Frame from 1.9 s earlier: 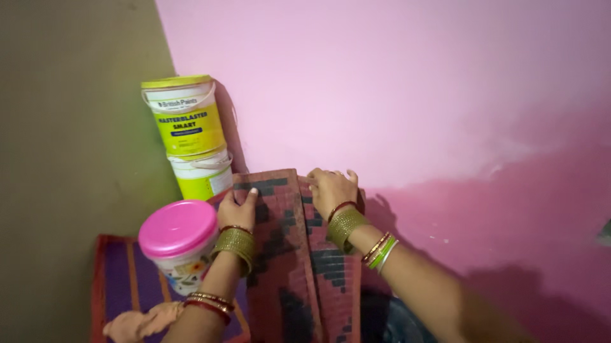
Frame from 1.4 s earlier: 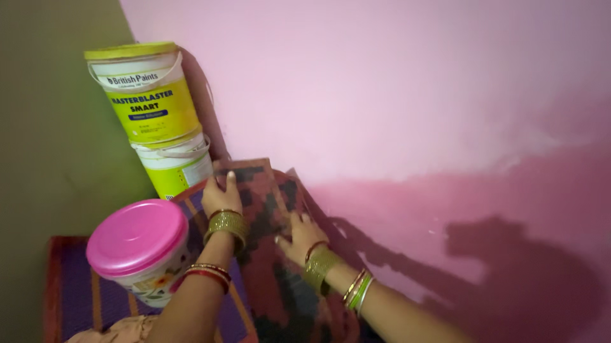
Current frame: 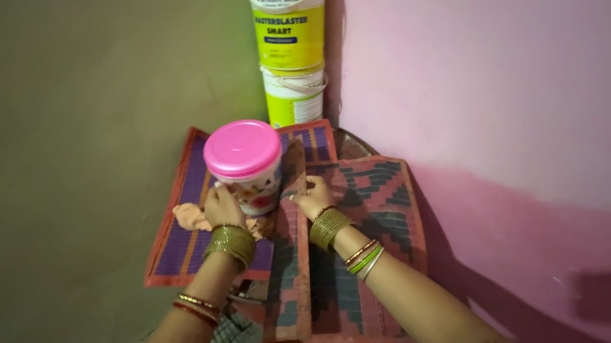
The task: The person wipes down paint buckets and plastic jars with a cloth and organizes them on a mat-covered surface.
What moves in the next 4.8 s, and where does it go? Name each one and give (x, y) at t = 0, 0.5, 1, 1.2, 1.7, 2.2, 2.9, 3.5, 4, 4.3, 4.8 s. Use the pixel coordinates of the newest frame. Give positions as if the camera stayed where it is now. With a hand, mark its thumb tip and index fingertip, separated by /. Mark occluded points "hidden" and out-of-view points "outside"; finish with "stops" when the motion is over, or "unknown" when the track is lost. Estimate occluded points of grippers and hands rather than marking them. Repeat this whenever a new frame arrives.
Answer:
red and black patterned mat: (334, 255) (335, 257) (327, 252) (326, 243) (318, 229) stops
floral jar with pink lid: (246, 169) (243, 172) (190, 175) (192, 165) (243, 175) (257, 165) (271, 163) (271, 163) (266, 166) (272, 165) (269, 161)
orange cloth: (199, 218) (199, 218) (199, 218) (199, 218) (199, 218) (199, 218) (200, 221) (192, 176) (210, 119) (232, 121) (184, 111)
left hand: (217, 181)/(233, 187) (229, 156)/(222, 173) (167, 159)/(161, 174) (167, 149)/(160, 162) (222, 153)/(215, 169) (233, 153)/(233, 164) (249, 231)/(237, 224) (210, 171)/(228, 177) (250, 138)/(243, 136) (247, 137)/(248, 130) (225, 140)/(232, 130)
right hand: (291, 197)/(305, 179) (282, 198)/(287, 194) (262, 204)/(266, 210) (252, 177)/(255, 182) (271, 182)/(283, 169) (279, 193)/(283, 183) (274, 232)/(273, 226) (209, 221)/(204, 175) (267, 145)/(276, 103) (272, 153)/(276, 122) (223, 141)/(222, 116)

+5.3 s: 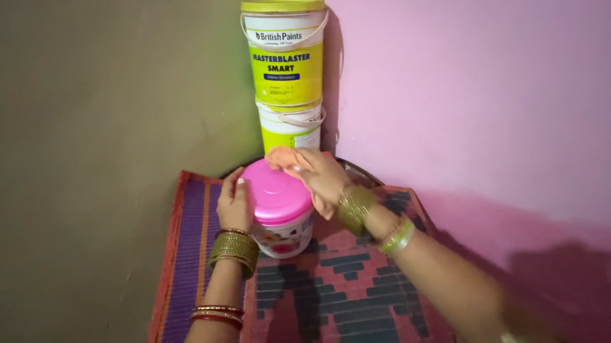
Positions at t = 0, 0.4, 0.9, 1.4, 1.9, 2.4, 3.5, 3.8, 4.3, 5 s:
floral jar with pink lid: (278, 208) (267, 201) (272, 208) (238, 217) (245, 231) (242, 226) (269, 238) (270, 236) (271, 234) (259, 231)
orange cloth: (286, 162) (246, 190) (323, 187) (223, 247) (255, 197) (267, 218) (274, 202) (280, 208) (305, 232) (279, 202)
left hand: (242, 182)/(242, 173) (221, 174)/(226, 164) (225, 195)/(229, 180) (199, 200)/(183, 201) (220, 204)/(205, 184) (232, 206)/(204, 186) (253, 204)/(239, 181) (259, 199)/(240, 176) (260, 197)/(231, 184) (256, 195)/(230, 181)
right hand: (290, 173)/(283, 158) (253, 209)/(239, 192) (314, 180)/(315, 163) (234, 258)/(218, 235) (239, 178)/(235, 182) (278, 225)/(280, 210) (259, 175)/(252, 175) (273, 188)/(272, 194) (300, 211)/(297, 201) (272, 222)/(283, 196)

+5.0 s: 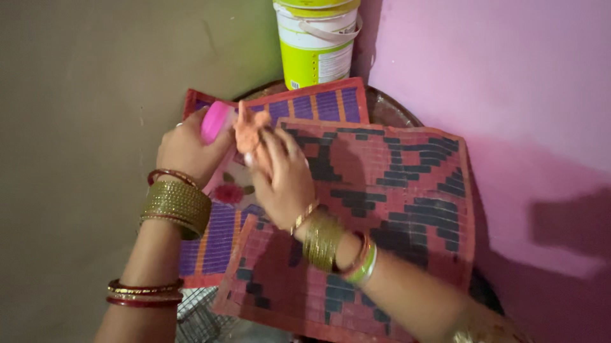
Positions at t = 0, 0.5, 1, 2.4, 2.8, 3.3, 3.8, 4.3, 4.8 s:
floral jar with pink lid: (236, 167) (255, 166) (252, 165) (279, 170) (274, 169) (258, 164) (231, 123) (214, 83) (218, 80)
orange cloth: (251, 133) (285, 142) (314, 180) (339, 158) (345, 205) (340, 207) stops
left hand: (235, 124)/(208, 108) (246, 134)/(218, 105) (254, 112)/(226, 103) (270, 104)/(269, 94) (258, 101)/(261, 95) (229, 99)/(229, 93) (211, 88)/(197, 79) (196, 61)/(185, 49) (201, 51)/(191, 45)
right hand: (251, 157)/(263, 126) (260, 116)/(252, 115) (306, 152)/(302, 151) (327, 133)/(328, 127) (321, 177)/(341, 129) (269, 175)/(302, 116) (241, 150)/(255, 85) (231, 121)/(239, 52) (233, 110)/(244, 45)

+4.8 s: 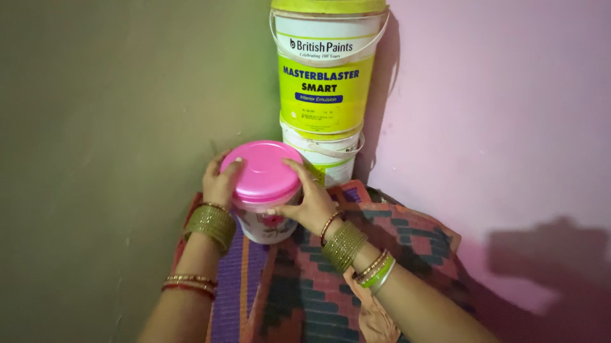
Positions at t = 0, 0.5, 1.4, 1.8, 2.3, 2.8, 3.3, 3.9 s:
floral jar with pink lid: (264, 191) (262, 184) (295, 210) hidden hidden hidden hidden hidden
left hand: (242, 159)/(229, 151) (227, 188)/(210, 174) outside unknown
right hand: (269, 214)/(285, 159) (256, 231)/(284, 179) outside outside unknown

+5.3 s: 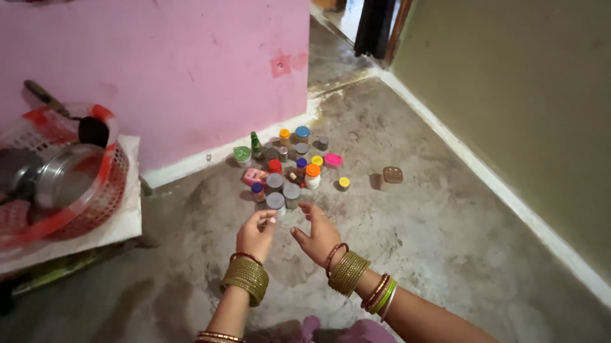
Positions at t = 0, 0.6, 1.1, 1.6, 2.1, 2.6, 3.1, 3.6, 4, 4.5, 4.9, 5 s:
clear jar with grey lid: (276, 203) (276, 203) (276, 203) (276, 203) (276, 203) (290, 267) (296, 250) (319, 232) (362, 252) (453, 332) outside outside
left hand: (273, 220)/(273, 213) (259, 219)/(261, 214) (252, 241)/(253, 235) (277, 263)/(271, 251) (296, 286)/(281, 259) (290, 290)/(283, 263) (301, 273)/(285, 237) (332, 250)/(318, 200) (373, 280)/(377, 214) outside/(500, 291) outside outside
right hand: (292, 231)/(302, 206) (270, 225)/(286, 205) (269, 242)/(285, 227) (291, 259)/(303, 248) (301, 275)/(306, 264) (299, 280)/(303, 268) (308, 270)/(314, 256) (327, 260)/(342, 235) (348, 282)/(389, 266) outside outside outside

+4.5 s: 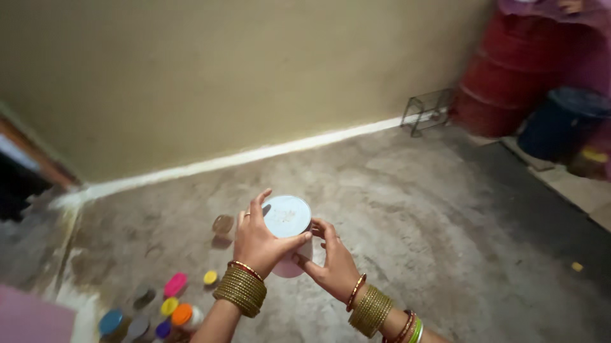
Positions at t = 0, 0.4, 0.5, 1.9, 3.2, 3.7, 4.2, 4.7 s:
clear jar with grey lid: (288, 232) (398, 195) (412, 190) (558, 37) outside outside outside outside
left hand: (309, 239)/(267, 191) (386, 210)/(351, 148) (399, 207)/(365, 144) (526, 80)/(515, 65) outside outside outside outside
right hand: (294, 258)/(312, 218) (343, 223)/(393, 181) (350, 218)/(403, 179) (498, 91)/(541, 78) outside outside outside outside

